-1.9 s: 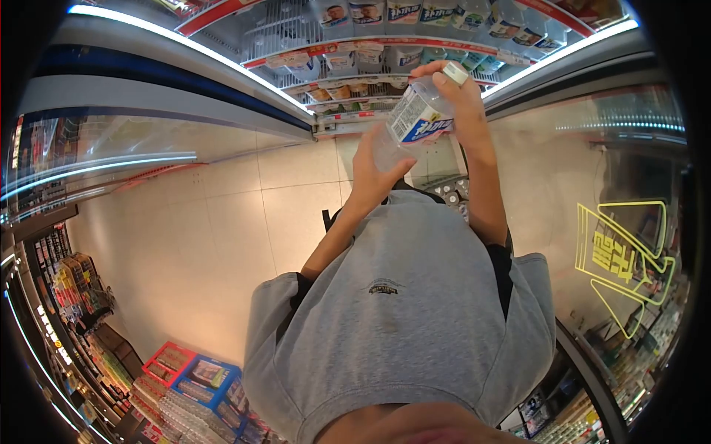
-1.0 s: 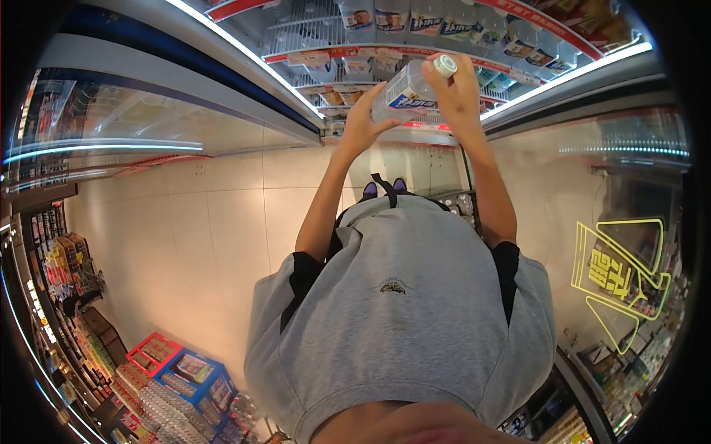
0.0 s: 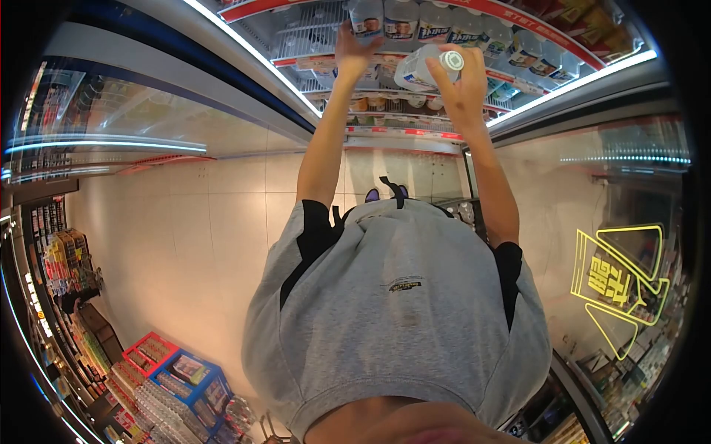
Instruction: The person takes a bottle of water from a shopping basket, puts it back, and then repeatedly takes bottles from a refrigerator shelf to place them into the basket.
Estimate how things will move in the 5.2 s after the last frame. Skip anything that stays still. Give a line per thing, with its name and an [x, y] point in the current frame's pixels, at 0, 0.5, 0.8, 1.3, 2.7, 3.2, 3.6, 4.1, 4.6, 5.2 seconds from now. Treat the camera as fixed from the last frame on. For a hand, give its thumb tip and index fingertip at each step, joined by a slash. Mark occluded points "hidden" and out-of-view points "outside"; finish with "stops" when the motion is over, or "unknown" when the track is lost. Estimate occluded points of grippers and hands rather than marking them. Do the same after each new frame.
clear water bottle with dark blue label: [424, 69] [410, 34] [402, 27] stops
clear water bottle with light blue label: [367, 19] [361, 20] [362, 17] [360, 17] [368, 19] [316, 21] [338, 21] [349, 19] stops
left hand: [383, 41]/[350, 22] [379, 43]/[353, 23] [375, 41]/[347, 21] [361, 40]/[335, 14] [379, 40]/[355, 15] [336, 35]/[315, 22] [350, 38]/[324, 19] [317, 3]/outside outside outside
right hand: [430, 63]/[442, 50] [398, 34]/[410, 19] [392, 30]/[406, 16] [392, 4]/outside [401, 66]/[405, 33] [407, 72]/[408, 39] [406, 74]/[409, 42] [403, 75]/[411, 41] [411, 89]/[424, 58] [407, 90]/[419, 60]

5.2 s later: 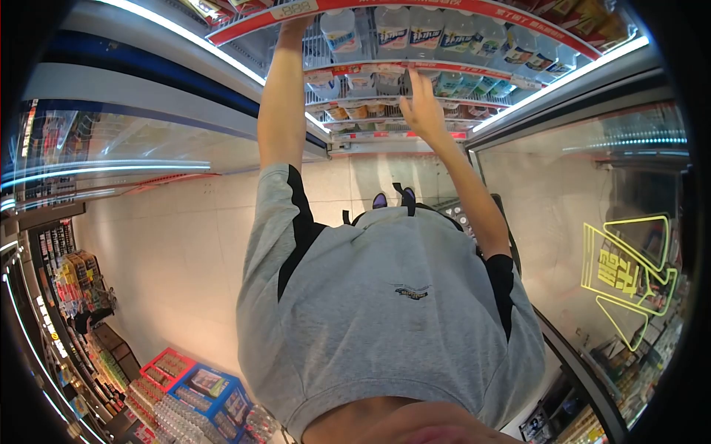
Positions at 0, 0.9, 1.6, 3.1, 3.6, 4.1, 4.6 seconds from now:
clear water bottle with dark blue label: [392, 29] [392, 29] [391, 37] [407, 103] [429, 132] [433, 138] [429, 141]
left hand: outside [320, 5]/outside outside [401, 3]/outside [390, 2]/outside [388, 0]/outside [388, 17]/outside
right hand: [404, 98]/[413, 68] [406, 82]/[414, 52] [387, 39]/[396, 22] [415, 108]/[427, 95] [432, 136]/[442, 125] [436, 141]/[445, 129] [431, 143]/[441, 131]

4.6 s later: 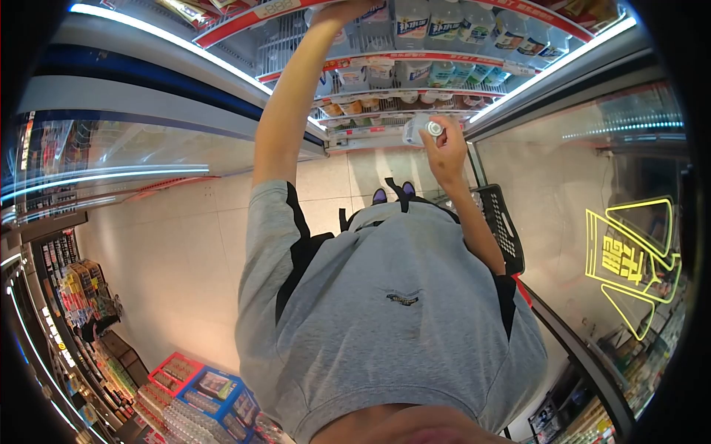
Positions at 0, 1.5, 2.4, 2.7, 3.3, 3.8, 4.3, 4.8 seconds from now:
clear water bottle with dark blue label: [421, 131] [428, 142] [416, 118] [403, 91] [380, 38] [373, 22] stops
left hand: [373, 9]/outside outside [369, 6]/outside [381, 2]/outside [381, 0]/outside [358, 0]/outside [335, 17]/outside [333, 55]/[317, 25]
right hand: [423, 133]/[433, 120] [430, 143]/[440, 131] [423, 121]/[433, 106] [418, 99]/[427, 84] [382, 41]/[390, 24] [375, 17]/outside [373, 6]/outside [377, 8]/outside

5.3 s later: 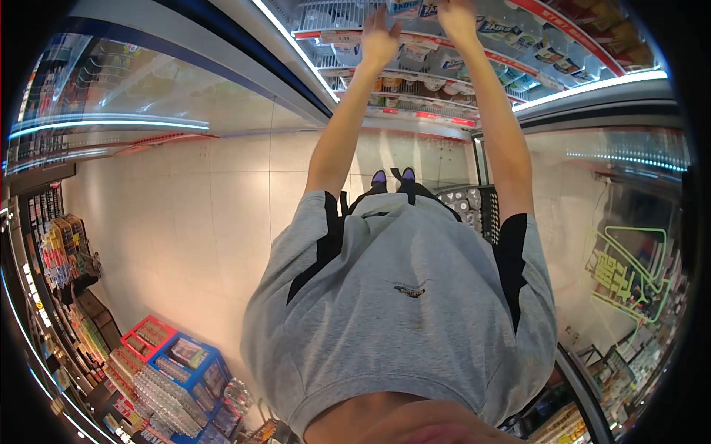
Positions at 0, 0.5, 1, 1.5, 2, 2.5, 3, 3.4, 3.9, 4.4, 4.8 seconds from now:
clear water bottle with light blue and pink label: hidden hidden hidden [443, 229] [443, 229] [443, 232] [455, 245] [453, 266] [423, 266] stops
left hand: [398, 27]/[383, 7] [344, 208]/[339, 204] [354, 217]/[353, 215] [437, 268]/[437, 263] [414, 273]/[412, 272] [417, 275]/[416, 275] [435, 262]/[436, 251] [453, 263]/[456, 252] [439, 270]/[432, 260] [437, 275]/[428, 262] [434, 273]/[426, 261]
right hand: outside [454, 210]/[458, 206] [453, 252]/[453, 251] [450, 249]/[452, 248] [445, 237]/[450, 226] [444, 236]/[445, 228] [460, 257]/[462, 252] [465, 273]/[468, 266] [463, 228]/[466, 225] [463, 212]/[468, 208] [475, 217]/[479, 216]

